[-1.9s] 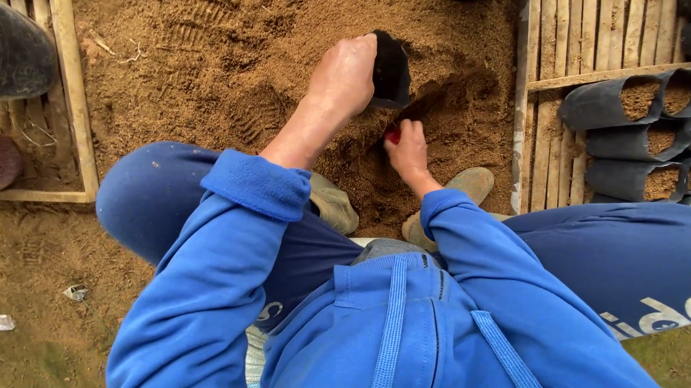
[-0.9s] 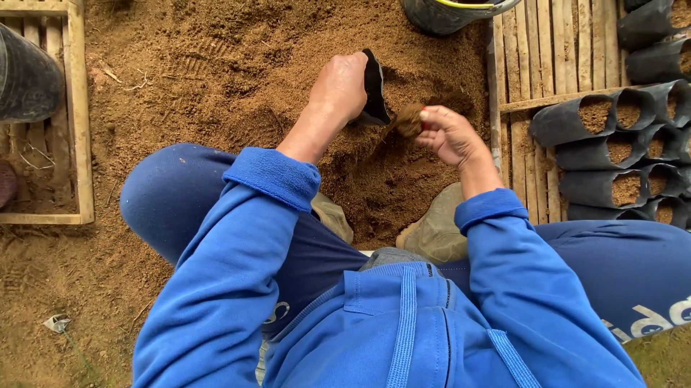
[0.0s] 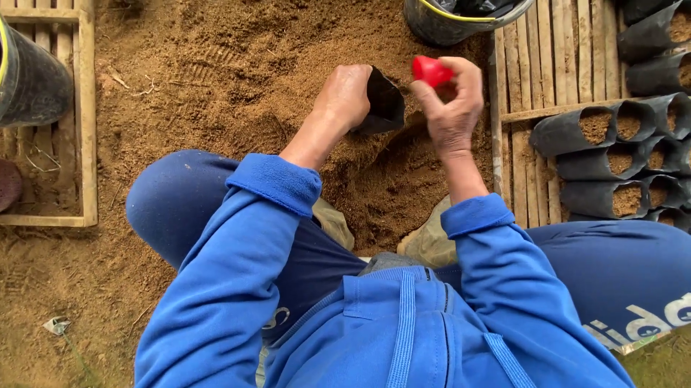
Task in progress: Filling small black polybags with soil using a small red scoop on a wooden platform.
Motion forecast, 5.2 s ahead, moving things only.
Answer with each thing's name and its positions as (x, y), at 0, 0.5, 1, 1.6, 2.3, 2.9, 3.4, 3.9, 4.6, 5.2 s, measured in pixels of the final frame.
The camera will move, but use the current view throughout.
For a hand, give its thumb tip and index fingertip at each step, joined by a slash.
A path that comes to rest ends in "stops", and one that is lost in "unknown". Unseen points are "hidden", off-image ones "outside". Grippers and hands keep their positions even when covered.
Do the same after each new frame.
small red scoop: (431, 71) (425, 146) (376, 170) (370, 186) (446, 78) (402, 87) (435, 141) (401, 146) (362, 190) (438, 99)
right hand: (416, 80)/(439, 65) (418, 141)/(432, 142) (369, 176)/(381, 166) (372, 180)/(373, 177) (459, 75)/(463, 69) (384, 99)/(408, 77) (437, 134)/(447, 138) (396, 151)/(407, 142) (366, 184)/(369, 179) (449, 93)/(446, 93)

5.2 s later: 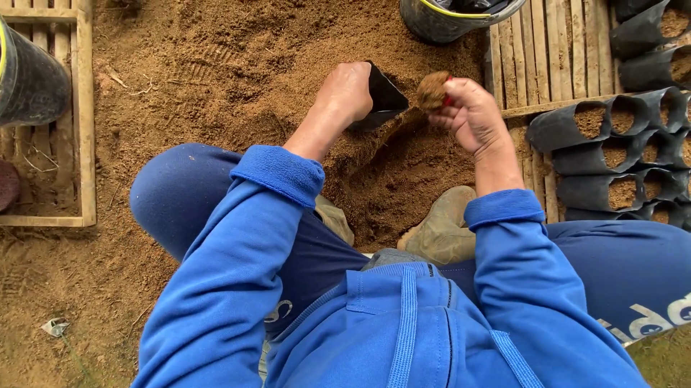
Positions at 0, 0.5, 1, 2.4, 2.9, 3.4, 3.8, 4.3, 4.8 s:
small red scoop: (436, 92) (383, 83) (448, 96) (359, 185) (399, 154) (430, 66) (413, 67) (432, 134) (425, 123)
right hand: (446, 85)/(444, 85) (371, 95)/(389, 71) (452, 91)/(464, 91) (358, 180)/(362, 176) (397, 141)/(397, 140) (438, 56)/(443, 50) (395, 76)/(422, 51) (425, 128)/(439, 127) (419, 123)/(429, 112)

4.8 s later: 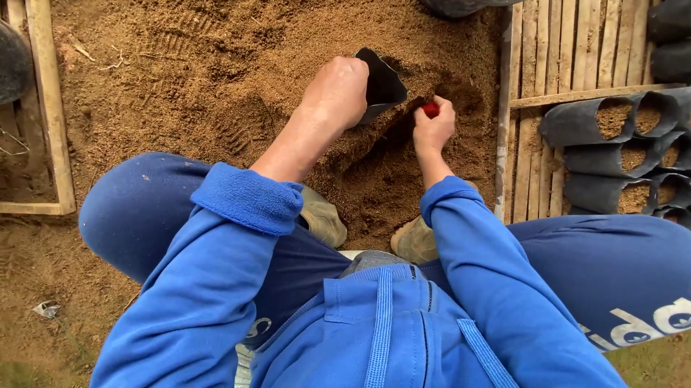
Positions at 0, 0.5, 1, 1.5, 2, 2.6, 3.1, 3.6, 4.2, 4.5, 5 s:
small red scoop: (430, 110) (387, 140) (369, 163) (422, 114) (386, 74) (436, 117) (412, 116) (371, 161) (440, 70) (382, 73) (443, 120)
small black polybag: (381, 86) (381, 88) (382, 89) (381, 88) (370, 94) (378, 88) (379, 87) (380, 89) (373, 90) (367, 91) (378, 89)
left hand: (349, 92)/(353, 88) (348, 98)/(354, 85) (348, 95)/(359, 84) (351, 93)/(357, 81) (366, 96)/(357, 82) (342, 86)/(352, 81) (347, 87)/(351, 80) (346, 83)/(351, 76) (333, 70)/(341, 56) (342, 77)/(338, 69) (340, 78)/(339, 71)
right hand: (422, 109)/(434, 97) (380, 145)/(390, 130) (368, 166)/(372, 152) (429, 111)/(434, 103) (381, 88)/(392, 61) (431, 113)/(445, 111) (406, 119)/(419, 108) (374, 161)/(378, 152) (448, 67)/(460, 51) (368, 90)/(387, 58) (437, 114)/(453, 112)

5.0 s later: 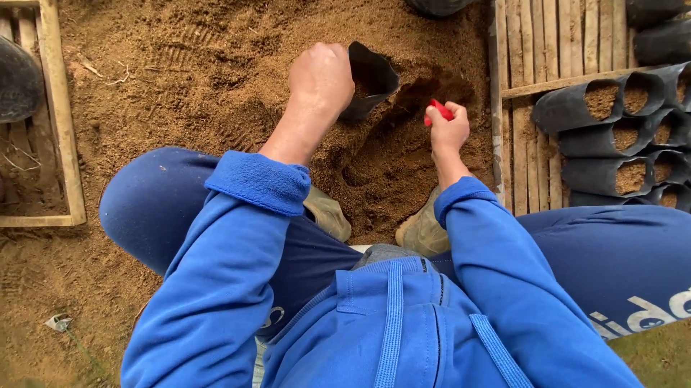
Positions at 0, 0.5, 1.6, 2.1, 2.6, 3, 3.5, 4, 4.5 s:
small red scoop: (436, 112) (412, 110) (414, 95) (368, 71) (432, 108) (400, 122) (366, 158) (398, 119) (407, 41)
small black polybag: (370, 82) (370, 81) (366, 83) (355, 88) (368, 81) (369, 81) (369, 81) (365, 84) (362, 84)
right hand: (430, 107)/(445, 104) (407, 113)/(418, 101) (425, 92)/(426, 84) (360, 89)/(371, 59) (423, 108)/(436, 101) (391, 127)/(404, 116) (359, 164)/(364, 154) (406, 112)/(406, 110) (396, 55)/(411, 29)

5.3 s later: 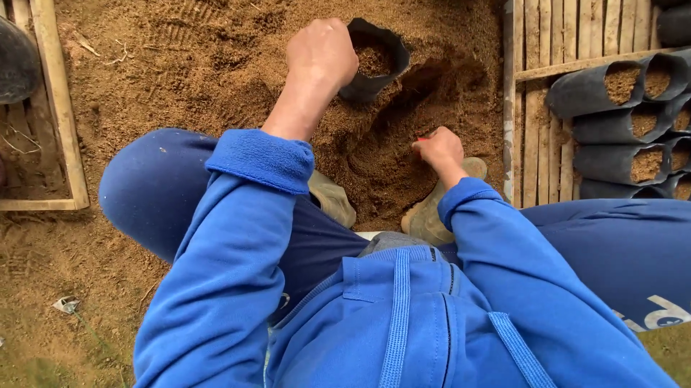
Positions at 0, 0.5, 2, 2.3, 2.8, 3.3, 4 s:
small red scoop: (422, 141) (377, 162) (390, 46) (376, 49) (465, 58) (398, 111) (366, 147)
small black polybag: (374, 60) (374, 60) (364, 68) (362, 69) (374, 64) (376, 64) (372, 67)
left hand: (338, 52)/(332, 43) (336, 48)/(329, 41) (352, 57)/(336, 49) (348, 55)/(336, 45) (355, 50)/(331, 44) (373, 56)/(335, 47) (355, 42)/(331, 59)
right hand: (413, 145)/(429, 142) (366, 147)/(382, 150) (374, 60)/(394, 31) (368, 65)/(378, 38) (469, 54)/(481, 48) (394, 115)/(404, 105) (369, 144)/(370, 139)

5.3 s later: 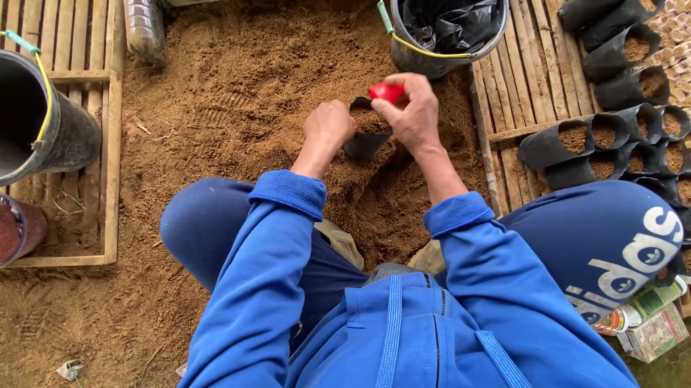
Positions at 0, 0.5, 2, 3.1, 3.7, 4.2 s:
small red scoop: (387, 93) (375, 114) (373, 202) (394, 110) (404, 171) (404, 171)
right hand: (376, 100)/(386, 85) (366, 124)/(375, 103) (372, 207)/(380, 195) (380, 120)/(398, 98) (393, 125)/(401, 140) (394, 118)/(400, 130)

